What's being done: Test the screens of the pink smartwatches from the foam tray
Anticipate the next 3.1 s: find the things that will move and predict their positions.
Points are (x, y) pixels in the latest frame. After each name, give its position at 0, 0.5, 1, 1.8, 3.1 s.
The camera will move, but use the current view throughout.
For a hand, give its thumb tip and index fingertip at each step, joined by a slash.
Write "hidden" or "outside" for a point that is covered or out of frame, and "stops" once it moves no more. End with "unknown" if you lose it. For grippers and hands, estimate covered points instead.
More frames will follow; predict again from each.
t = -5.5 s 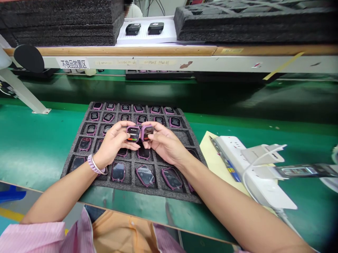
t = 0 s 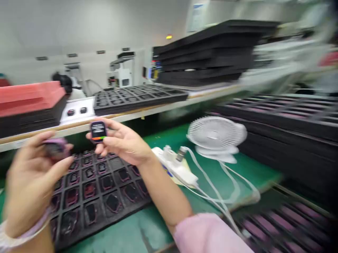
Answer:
pink smartwatch: (55, 148) (79, 144) (82, 146) (82, 144) (73, 142)
pink smartwatch: (98, 131) (94, 139) (97, 140) (96, 139) (97, 135)
left hand: (81, 154)/(70, 130) (85, 149)/(78, 133) (84, 147)/(82, 135) (82, 149)/(80, 133) (80, 147)/(70, 129)
right hand: (103, 143)/(93, 120) (92, 146)/(91, 130) (90, 143)/(93, 133) (92, 145)/(93, 131) (96, 145)/(94, 127)

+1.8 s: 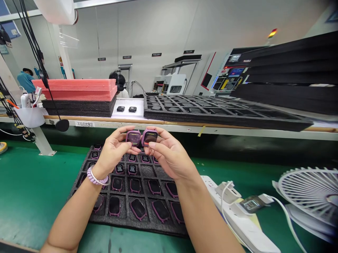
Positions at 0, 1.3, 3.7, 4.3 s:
pink smartwatch: (134, 138) (127, 133) (91, 123) (151, 170)
pink smartwatch: (150, 138) (152, 135) (180, 144) (168, 167)
left hand: (134, 143)/(134, 128) (133, 140)/(127, 121) (92, 127)/(81, 117) (154, 176)/(152, 165)
right hand: (147, 143)/(147, 129) (149, 144)/(150, 126) (184, 142)/(181, 137) (166, 173)/(163, 161)

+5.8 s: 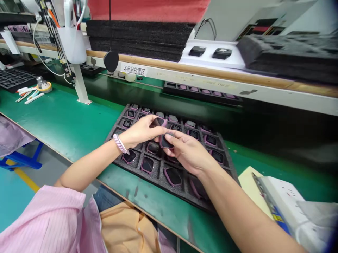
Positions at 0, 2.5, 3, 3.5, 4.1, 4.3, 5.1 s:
pink smartwatch: (159, 123) hidden hidden hidden (170, 133) (171, 134) (171, 136)
pink smartwatch: (167, 141) (180, 137) (181, 137) (185, 139) (185, 137) (187, 137) (185, 140)
right hand: (162, 135)/(160, 134) (190, 145)/(173, 123) (191, 147)/(173, 124) (200, 147)/(175, 126) (191, 139)/(182, 128) (191, 140)/(185, 129) (186, 141)/(182, 132)

